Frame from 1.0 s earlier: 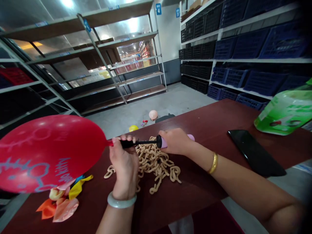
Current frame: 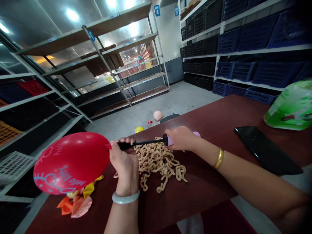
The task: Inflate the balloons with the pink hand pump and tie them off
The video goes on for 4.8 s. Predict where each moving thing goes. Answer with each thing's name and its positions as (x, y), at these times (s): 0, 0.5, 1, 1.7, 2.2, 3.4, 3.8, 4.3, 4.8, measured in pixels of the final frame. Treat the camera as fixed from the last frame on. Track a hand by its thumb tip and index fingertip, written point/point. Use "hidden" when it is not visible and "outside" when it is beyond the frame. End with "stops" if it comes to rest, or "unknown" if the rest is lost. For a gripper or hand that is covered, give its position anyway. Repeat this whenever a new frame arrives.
red Hello Kitty balloon: (72, 162) (88, 138) (61, 157) (92, 141) (75, 151) (67, 152) (87, 148) (60, 149) (78, 154)
pink and black hand pump: (168, 140) (164, 146) (167, 138) (163, 145) (168, 139) (168, 138) (165, 143) (164, 143) (169, 140)
left hand: (114, 139)/(118, 143) (143, 139)/(146, 142) (110, 139)/(113, 142) (141, 137)/(144, 141) (112, 137)/(115, 141) (111, 137)/(114, 141) (139, 137)/(143, 140) (127, 136)/(129, 140) (116, 137)/(121, 141)
right hand: (167, 146)/(168, 137) (162, 153)/(164, 142) (167, 145)/(169, 135) (161, 151)/(164, 142) (168, 145)/(170, 137) (168, 145)/(169, 135) (164, 150)/(166, 140) (163, 149)/(166, 140) (168, 146)/(169, 137)

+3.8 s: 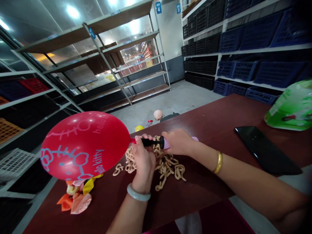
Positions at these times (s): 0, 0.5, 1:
red Hello Kitty balloon: (85, 146) (58, 147) (76, 152)
left hand: (138, 136)/(142, 139) (125, 135)/(128, 139) (115, 136)/(120, 139)

